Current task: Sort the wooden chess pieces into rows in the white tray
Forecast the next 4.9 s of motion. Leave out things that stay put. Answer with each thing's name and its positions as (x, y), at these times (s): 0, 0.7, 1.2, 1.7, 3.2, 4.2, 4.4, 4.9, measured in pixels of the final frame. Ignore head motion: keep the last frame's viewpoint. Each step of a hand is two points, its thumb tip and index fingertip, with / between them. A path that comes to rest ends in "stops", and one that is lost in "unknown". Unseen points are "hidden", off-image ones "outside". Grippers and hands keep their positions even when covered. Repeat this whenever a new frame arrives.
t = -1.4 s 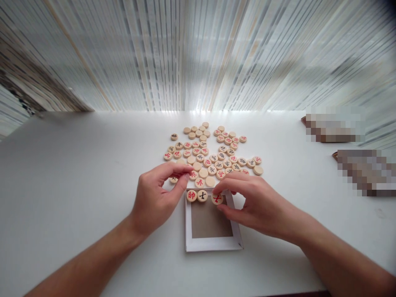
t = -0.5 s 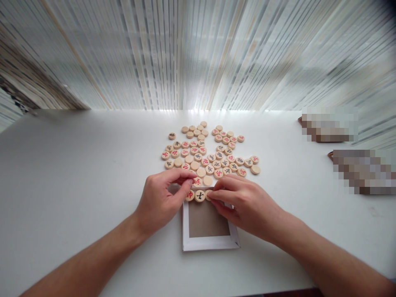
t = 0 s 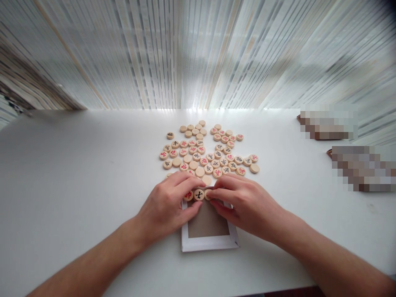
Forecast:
left hand: (197, 196)/(205, 188) (198, 194)/(206, 190) (199, 195)/(204, 194) (199, 195)/(203, 195) (168, 159)/(168, 156) (170, 163)/(172, 161) (165, 160)/(167, 159) (161, 157)/(163, 153)
right hand: (214, 196)/(208, 200) (212, 195)/(211, 200) (211, 195)/(208, 199) (210, 195)/(210, 200) (251, 142)/(249, 146) (239, 151)/(237, 157) stops

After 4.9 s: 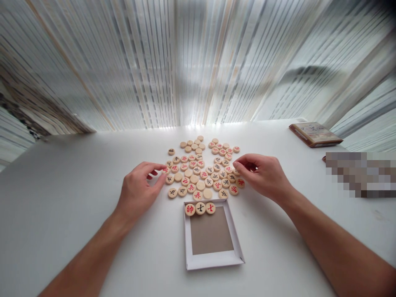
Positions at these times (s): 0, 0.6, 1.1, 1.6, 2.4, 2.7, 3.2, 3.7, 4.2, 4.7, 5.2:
white cardboard tray: (212, 233) (212, 233) (212, 233) (212, 233) (212, 233) (212, 233) (212, 233) (212, 233) (212, 233) (210, 234) (210, 247)
left hand: (164, 173)/(166, 169) (181, 179)/(186, 176) (181, 177)/(184, 177) (177, 173)/(181, 173) (184, 180)/(193, 176) (188, 179)/(192, 178) (188, 179)/(190, 178) (187, 172)/(189, 173) (185, 174)/(186, 175) (189, 192)/(193, 207) (186, 198)/(191, 214)
right hand: (236, 164)/(236, 170) (205, 178)/(202, 180) (196, 181)/(198, 186) (198, 176)/(198, 182) (203, 187)/(204, 192) (202, 186)/(204, 191) (219, 163)/(220, 166) (252, 184)/(250, 180) (253, 177)/(252, 180) (231, 200)/(225, 206) (214, 200)/(213, 198)

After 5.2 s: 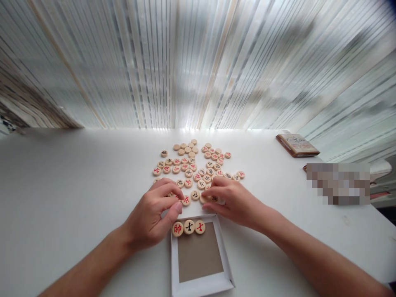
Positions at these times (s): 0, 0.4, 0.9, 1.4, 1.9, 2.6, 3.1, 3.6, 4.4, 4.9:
left hand: (177, 201)/(181, 218) (173, 194)/(180, 209) (169, 187)/(177, 197) (184, 149)/(187, 150) (194, 153)/(194, 158) (196, 152)/(191, 161) (187, 147)/(190, 152) (190, 149)/(190, 152) (190, 144)/(190, 149) (197, 140)/(197, 144)
right hand: (205, 204)/(204, 202) (204, 205)/(209, 208) (221, 181)/(219, 186) (220, 148)/(216, 147) (216, 151)/(218, 156) (218, 144)/(213, 144) (215, 151)/(209, 152) (214, 151)/(212, 154) (213, 154)/(213, 154) (219, 139)/(216, 140)

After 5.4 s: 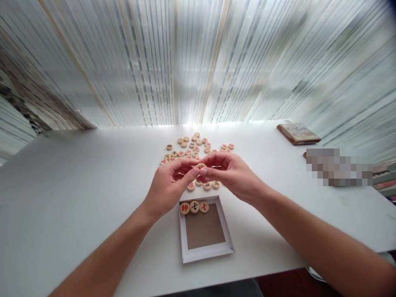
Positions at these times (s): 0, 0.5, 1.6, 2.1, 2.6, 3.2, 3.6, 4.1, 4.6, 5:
wooden chess piece with red 士: (201, 169) (189, 170) (195, 175) (205, 184) (206, 186) (203, 187) (207, 187) (211, 187) (205, 187) (205, 186)
left hand: (203, 171)/(202, 166) (189, 169)/(189, 166) (195, 172)/(194, 171) (209, 188)/(208, 179) (209, 192)/(211, 183) (207, 182)/(208, 184) (208, 186)/(211, 185) (209, 199)/(217, 185) (208, 186)/(214, 183) (207, 183)/(211, 178)
right hand: (198, 176)/(198, 166) (208, 205)/(209, 199) (206, 187)/(204, 179) (202, 190)/(205, 184) (203, 188)/(211, 191) (202, 204)/(203, 186) (199, 202)/(206, 190) (201, 198)/(210, 194) (203, 189)/(204, 192) (203, 194)/(206, 183)

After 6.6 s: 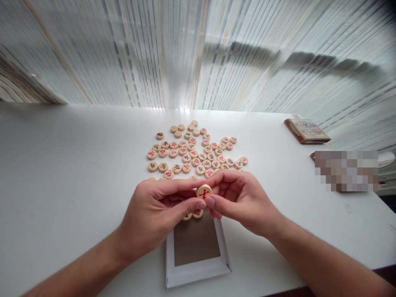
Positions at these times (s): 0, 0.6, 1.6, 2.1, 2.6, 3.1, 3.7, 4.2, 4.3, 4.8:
wooden chess piece with red 士: (204, 192) (203, 188) (202, 185) (201, 184) (201, 185) (203, 188) (204, 198) (206, 196) (207, 197) (205, 193)
left hand: (207, 204)/(212, 181) (201, 195)/(207, 181) (201, 193)/(201, 177) (201, 190)/(202, 178) (198, 189)/(202, 183) (205, 198)/(207, 180) (208, 204)/(216, 192) (204, 204)/(214, 187) (205, 204)/(214, 189) (205, 204)/(210, 183)
right hand: (202, 220)/(205, 194) (199, 204)/(201, 188) (204, 191)/(200, 177) (199, 199)/(195, 179) (201, 193)/(196, 185) (201, 192)/(199, 184) (199, 205)/(203, 204) (202, 215)/(202, 198) (201, 216)/(204, 200) (205, 217)/(197, 185)

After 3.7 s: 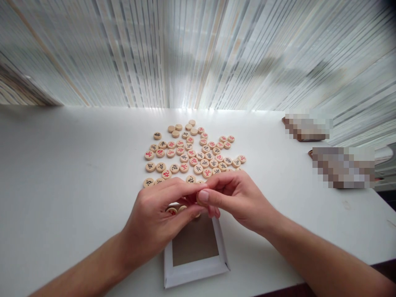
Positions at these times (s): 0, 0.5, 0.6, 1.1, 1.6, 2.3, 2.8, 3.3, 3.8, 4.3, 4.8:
wooden chess piece with red 士: (200, 197) (202, 196) (203, 197) (201, 193) (198, 188) (201, 188) (197, 185) (199, 197) (197, 212) stops
left hand: (205, 203)/(212, 192) (201, 203)/(210, 186) (202, 204)/(210, 189) (202, 203)/(206, 182) (198, 197)/(202, 177) (202, 193)/(204, 183) (205, 191)/(202, 178) (194, 183)/(194, 173) (186, 175)/(188, 173) stops
right hand: (195, 205)/(200, 204) (197, 214)/(198, 197) (197, 216)/(200, 200) (201, 217)/(193, 185) (202, 196)/(194, 180) (203, 193)/(197, 183) (199, 194)/(194, 183) (201, 200)/(200, 198) (199, 214)/(201, 215) (198, 216)/(202, 217) (196, 217)/(202, 211)

